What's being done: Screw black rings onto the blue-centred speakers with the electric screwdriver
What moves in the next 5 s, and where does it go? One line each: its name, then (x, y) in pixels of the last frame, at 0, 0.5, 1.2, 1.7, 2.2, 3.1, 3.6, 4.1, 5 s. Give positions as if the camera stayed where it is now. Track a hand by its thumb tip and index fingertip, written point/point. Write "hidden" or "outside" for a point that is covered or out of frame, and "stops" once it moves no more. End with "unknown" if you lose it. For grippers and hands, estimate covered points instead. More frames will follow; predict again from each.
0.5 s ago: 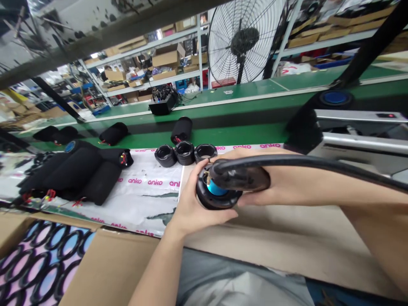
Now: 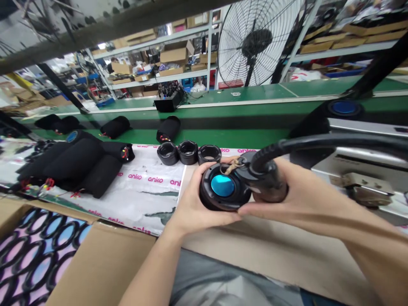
black speaker with blue centre: (224, 188) (224, 187) (222, 187) (220, 191) (261, 201) (311, 207) (311, 206) (302, 204) (305, 202)
black electric screwdriver: (263, 177) (266, 172) (250, 172) (269, 178) hidden hidden hidden hidden hidden
black plastic ring: (224, 186) (224, 186) (221, 186) (221, 190) (272, 200) (326, 208) (324, 206) (319, 206) (321, 204)
left hand: (249, 220)/(218, 164) (246, 217)/(217, 164) (243, 218)/(212, 160) (246, 222)/(214, 164) (281, 222)/(254, 172) (356, 247)/(305, 177) (365, 252)/(298, 176) (343, 242)/(290, 175) (345, 238)/(294, 173)
right hand: (234, 203)/(226, 165) (236, 205)/(225, 163) (235, 204)/(223, 166) (244, 196)/(239, 166) unknown

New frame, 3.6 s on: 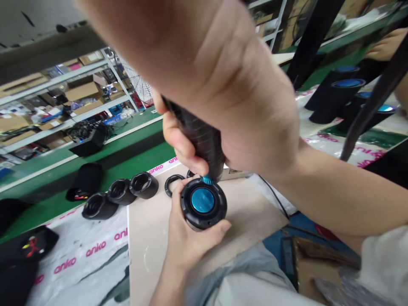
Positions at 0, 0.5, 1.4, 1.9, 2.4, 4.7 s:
left hand: (233, 220)/(192, 180) (226, 218)/(190, 180) (225, 214)/(189, 179) (229, 214)/(191, 178) (224, 214)/(190, 179) (230, 220)/(194, 181)

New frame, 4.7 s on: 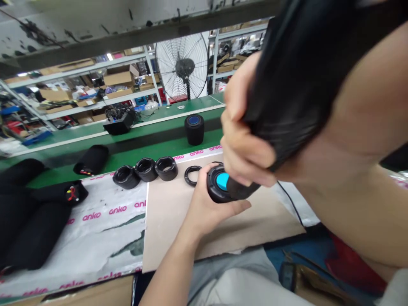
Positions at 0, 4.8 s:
black speaker with blue centre: (222, 184) (189, 222)
left hand: (255, 203)/(222, 168) (207, 240)/(177, 192)

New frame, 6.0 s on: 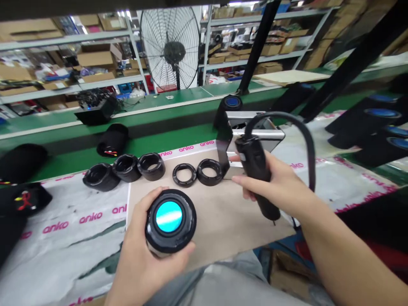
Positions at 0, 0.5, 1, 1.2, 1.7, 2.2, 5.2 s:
black electric screwdriver: (258, 176) (209, 168) (231, 170) (197, 198) (215, 189) (220, 194) (210, 207)
black plastic ring: (210, 170) (205, 172) (198, 174) (174, 218) (175, 220) (180, 214) (171, 219)
left hand: (186, 233)/(161, 191) (198, 242)/(163, 193) (205, 249)/(161, 189) (212, 258)/(164, 186) (207, 271)/(162, 188) (213, 269)/(154, 188) (210, 285)/(152, 182)
right hand: (229, 175)/(233, 157) (203, 180)/(199, 159) (198, 195)/(198, 161) (195, 241)/(167, 193) (200, 235)/(176, 175) (189, 240)/(187, 187) (183, 241)/(188, 200)

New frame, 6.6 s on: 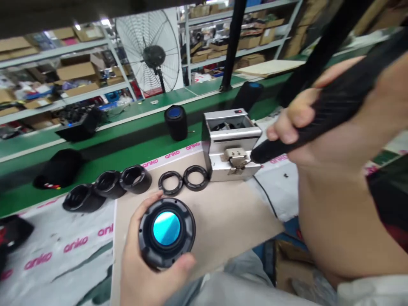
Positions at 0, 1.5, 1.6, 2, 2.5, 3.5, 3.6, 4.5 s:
black speaker with blue centre: (167, 231) (211, 204) (211, 205) (211, 202) stops
black electric screwdriver: (338, 102) hidden hidden (265, 48) (361, 41) hidden hidden (309, 80)
black plastic ring: (167, 231) (211, 204) (211, 205) (211, 202) stops
left hand: (195, 243)/(156, 197) (238, 219)/(202, 180) (238, 219)/(202, 180) (235, 216)/(199, 179) (238, 219)/(200, 176) (254, 256)/(195, 174) (256, 259)/(195, 173) (251, 237)/(199, 176)

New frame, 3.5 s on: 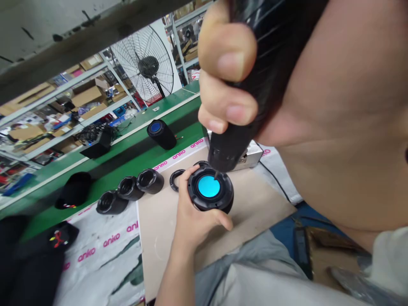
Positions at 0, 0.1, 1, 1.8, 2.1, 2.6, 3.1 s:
black speaker with blue centre: (210, 189) (210, 188) (212, 189) (211, 190) (211, 189) (209, 190) (208, 197)
black electric screwdriver: hidden hidden (266, 73) (262, 80) (337, 34) hidden hidden
left hand: (245, 225)/(197, 168) (247, 226)/(196, 167) (244, 212)/(199, 169) (242, 209)/(197, 169) (242, 220)/(197, 169) (243, 224)/(197, 168) (241, 214)/(203, 177)

